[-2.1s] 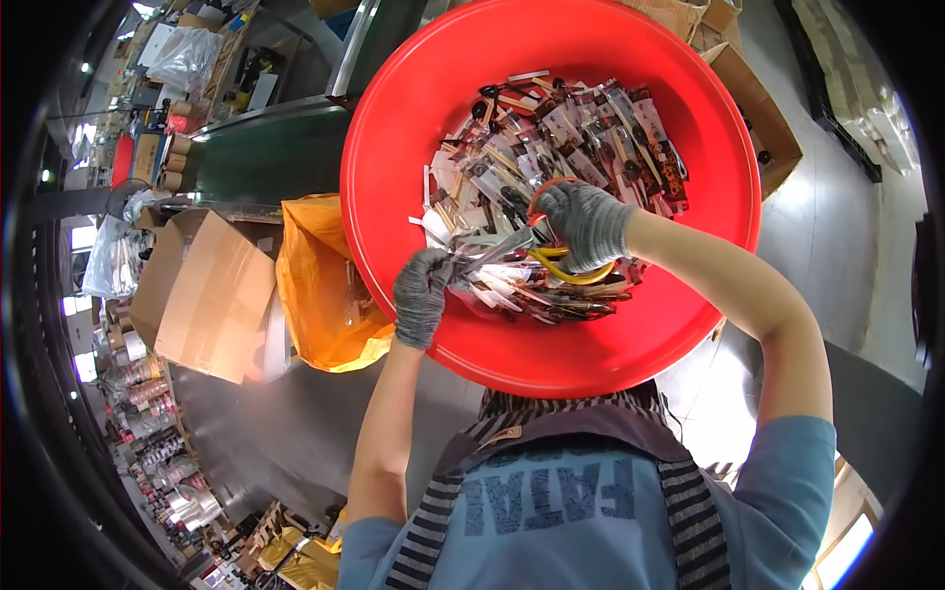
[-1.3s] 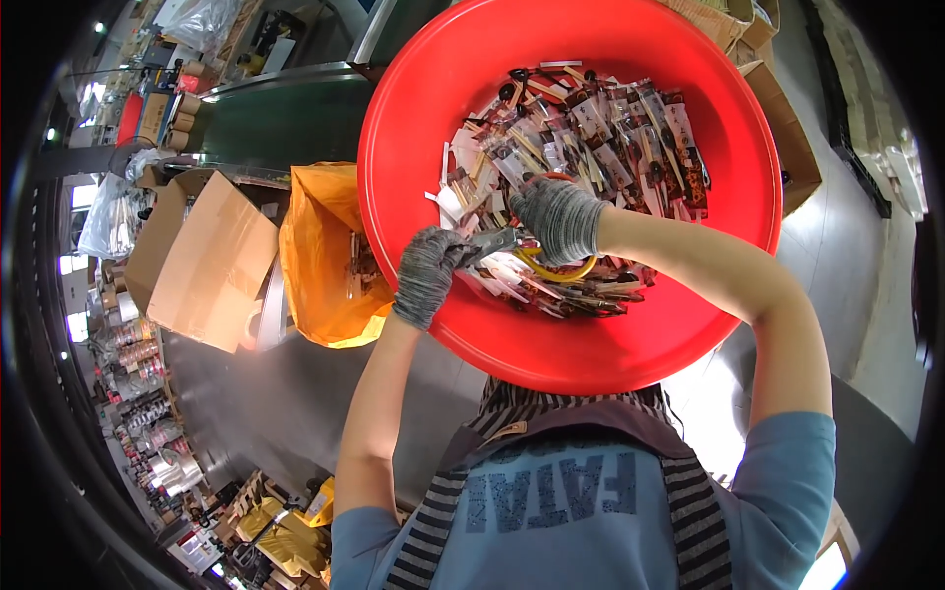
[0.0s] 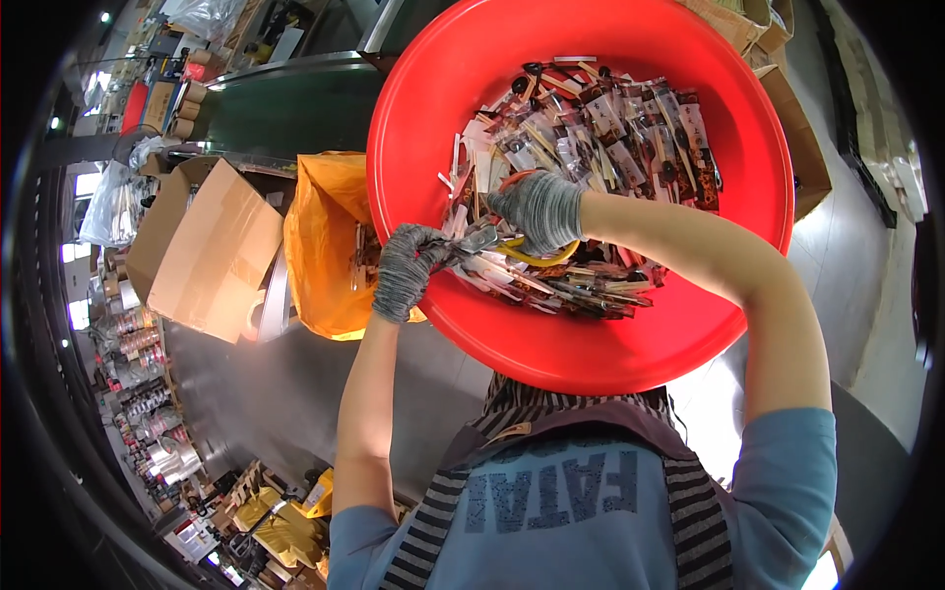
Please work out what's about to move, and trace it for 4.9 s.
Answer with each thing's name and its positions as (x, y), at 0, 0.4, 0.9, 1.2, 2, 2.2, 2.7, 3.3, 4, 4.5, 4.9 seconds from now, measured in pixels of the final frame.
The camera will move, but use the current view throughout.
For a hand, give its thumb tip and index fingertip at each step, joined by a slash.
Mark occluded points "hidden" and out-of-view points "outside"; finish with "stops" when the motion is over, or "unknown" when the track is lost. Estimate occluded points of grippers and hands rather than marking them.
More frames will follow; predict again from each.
scissors with red and yellow handles: (499, 236) (499, 237) (497, 238) (492, 245) (487, 245) (478, 263) (468, 288) (483, 320) (682, 234) stops
bundle of wrapped cutlery packets: (487, 268) (487, 269) (483, 269) (479, 273) (486, 290) (486, 290) (466, 243) (488, 251) hidden hidden hidden
clump of wrapper ends: hidden hidden hidden hidden (413, 236) (404, 243) (350, 259) (301, 277) hidden hidden hidden
left hand: (443, 250)/(440, 240) (441, 251)/(441, 245) (442, 250)/(442, 244) (438, 248)/(438, 244) (415, 237)/(411, 232) (397, 242)/(395, 238) (337, 257)/(346, 250) (299, 281)/(290, 277) (518, 262)/(536, 237) (501, 243)/(527, 202) (474, 232)/(481, 215)
right hand: (517, 242)/(510, 206) (524, 237)/(512, 206) (513, 241)/(502, 214) (506, 250)/(498, 216) (509, 259)/(493, 213) (504, 281)/(498, 226) (469, 298)/(477, 313) (495, 327)/(498, 323) (640, 208)/(641, 177) (615, 173)/(613, 166) (609, 230)/(607, 227)

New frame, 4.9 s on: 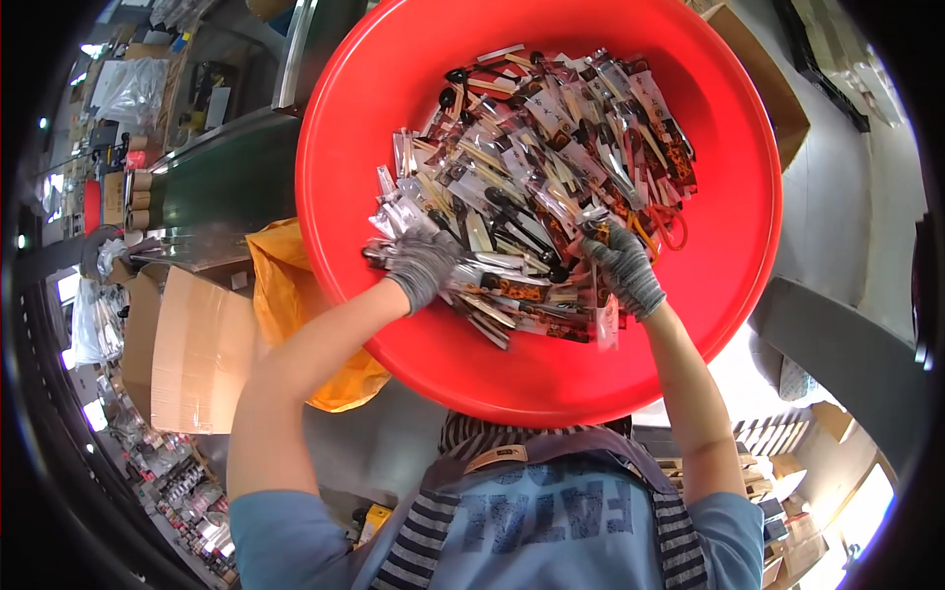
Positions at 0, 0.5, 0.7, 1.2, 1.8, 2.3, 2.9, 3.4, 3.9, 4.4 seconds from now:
bunch of black and orange cutlery wrappers: (450, 251) (433, 155) (361, 176) outside (373, 15) (447, 62) (475, 97) (496, 132) (572, 200) (640, 195)
left hand: (442, 270)/(445, 250) (493, 259)/(474, 173) (489, 250)/(477, 185) (296, 87)/(301, 8) (318, 52)/outside (319, 5)/outside (352, 23)/(375, 2) (367, 52)/(367, 19) (363, 63)/(408, 26) (425, 72)/(419, 72)
right hand: (582, 243)/(579, 239) (485, 274)/(547, 155) (453, 240)/(500, 83) unknown

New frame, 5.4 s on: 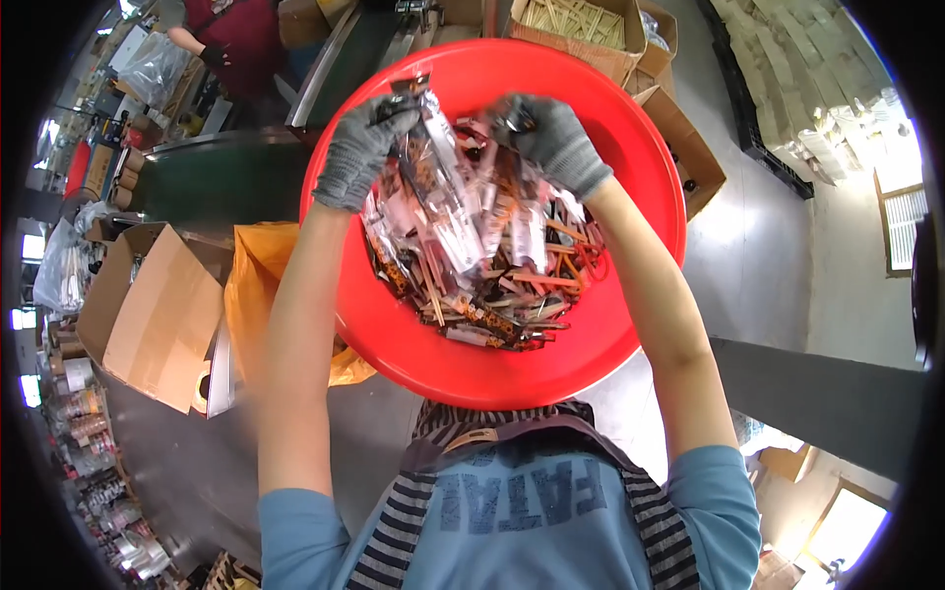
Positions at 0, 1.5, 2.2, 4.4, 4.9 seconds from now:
bunch of black and orange cutlery wrappers: (517, 199) (476, 266) (507, 301) (482, 287) (516, 298)
clear cutlery packet: hidden (411, 252) (404, 242) (424, 230) hidden
left hand: (416, 119)/(417, 114) (383, 226)/(372, 227) (352, 198)/(351, 194) (415, 212)/(414, 223) (393, 223)/(383, 236)
right hand: (487, 135)/(480, 112) (483, 276)/(483, 261) (530, 290)/(517, 269) (507, 294)/(490, 251) (556, 272)/(532, 248)

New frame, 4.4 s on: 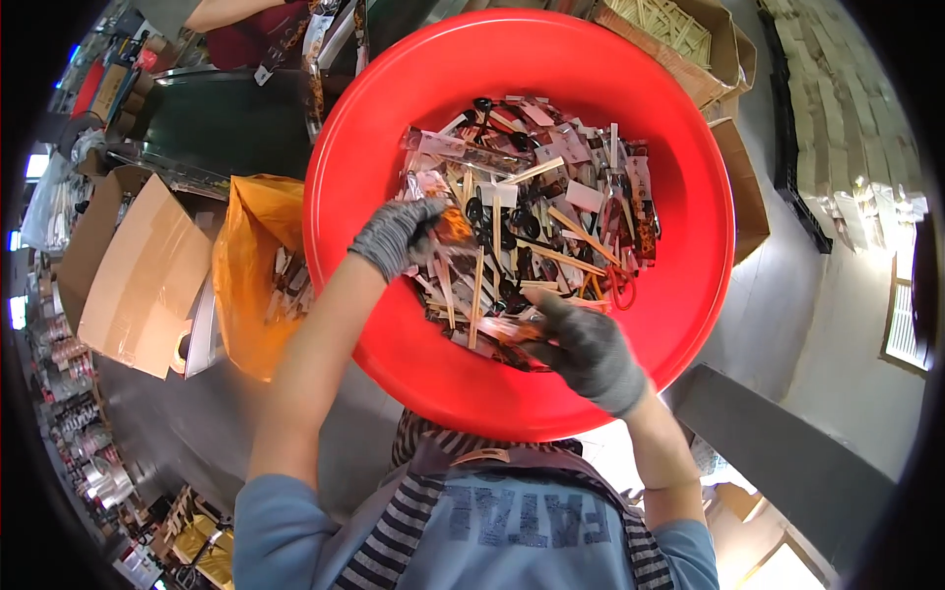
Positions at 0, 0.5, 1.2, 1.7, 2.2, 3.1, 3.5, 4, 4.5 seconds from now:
bunch of black and orange cutlery wrappers: (514, 332) (553, 360) (532, 331) (586, 377) (657, 364) (526, 355) (626, 361) (619, 374) (617, 301)
clear cutlery packet: hidden (414, 233) (438, 208) hidden hidden hidden hidden hidden hidden
clear cutlery wrapper: hidden hidden hidden hidden hidden hidden (471, 120) (499, 76) (517, 78)
left hand: (440, 200)/(436, 214) (408, 196)/(394, 207) (394, 166)/(405, 172) (418, 209)/(411, 216) (412, 201)/(402, 197) (487, 219)/(496, 214) (451, 114)/(445, 124) (500, 104)/(488, 98) (522, 107)/(510, 101)
right hand: (539, 341)/(534, 294) (605, 341)/(588, 310) (531, 326)/(538, 309) (624, 345)/(622, 328) (708, 329)/(723, 333) (562, 346)/(559, 323) (686, 330)/(690, 323) (670, 337)/(672, 334) (671, 254)/(670, 250)

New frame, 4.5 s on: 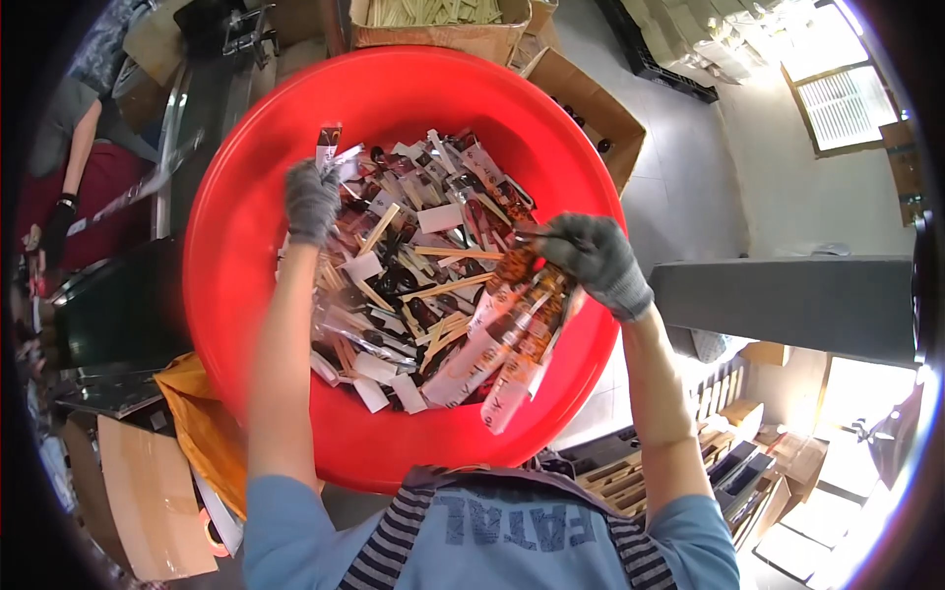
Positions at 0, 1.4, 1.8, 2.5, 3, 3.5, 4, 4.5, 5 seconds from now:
handful of clear printed wrappers: hidden (350, 323) (375, 320) (279, 302) (415, 399) (464, 425) (435, 396) (354, 413) (319, 447)
left hand: (345, 173)/(333, 172) (206, 424)/(196, 419) (336, 326)/(318, 311) (294, 314)/(275, 292) (367, 369)/(341, 333) (390, 353)/(400, 346) (404, 373)/(389, 331) (339, 396)/(330, 389) (275, 454)/(270, 450)
right hand: (541, 250)/(539, 244) (354, 316)/(366, 298) (363, 296)/(366, 287) (459, 379)/(446, 368) (449, 396)/(432, 388) (437, 379)/(423, 358) (439, 365)/(442, 357) (418, 369)/(420, 363) (464, 344)/(435, 322)

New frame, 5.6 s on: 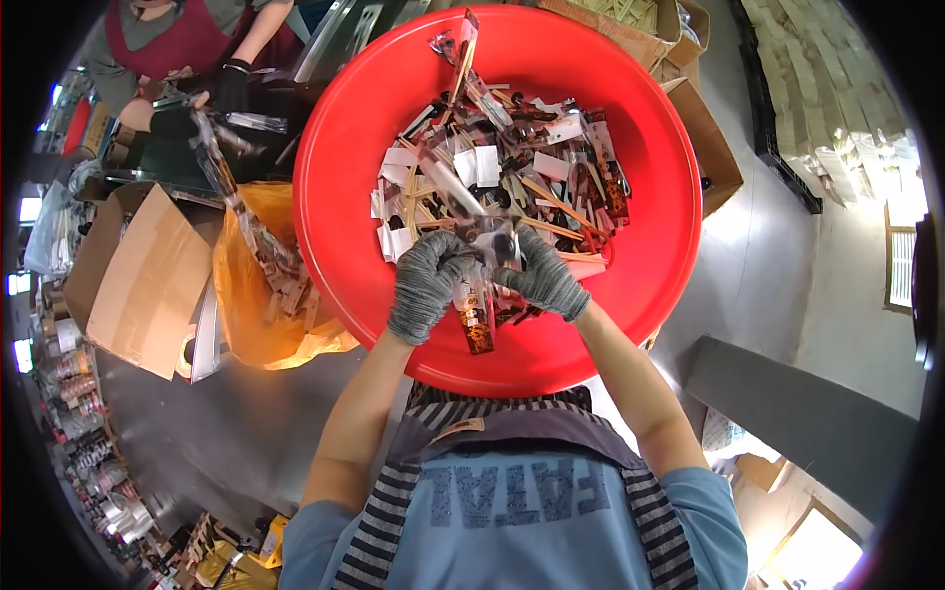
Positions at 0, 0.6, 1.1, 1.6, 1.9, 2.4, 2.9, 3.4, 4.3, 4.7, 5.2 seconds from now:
handful of clear printed wrappers: (472, 295) (478, 297) (430, 299) (454, 316) (450, 315) (436, 319) (455, 307) (472, 312) (447, 294) (451, 286) (477, 294)
flame-printed cutlery packet: hidden hidden hidden hidden (475, 250) (475, 250) (485, 235) (473, 198) (401, 235) hidden hidden
left hand: (469, 262)/(468, 255) (463, 303)/(463, 292) (409, 318)/(404, 310) (443, 327)/(442, 292) (436, 333)/(434, 317) (434, 337)/(436, 320) (420, 333)/(416, 322) (434, 314)/(431, 306) (424, 309)/(422, 291) (419, 311)/(420, 297) (469, 289)/(471, 275)
right hand: (496, 275)/(496, 228) (514, 235)/(512, 219) (509, 216)/(520, 194) (476, 273)/(470, 267) (472, 312)/(459, 302) (435, 302)/(432, 283) (519, 233)/(515, 222) (557, 218)/(561, 208) (432, 231)/(432, 220) (526, 282)/(530, 271) (484, 280)/(474, 261)

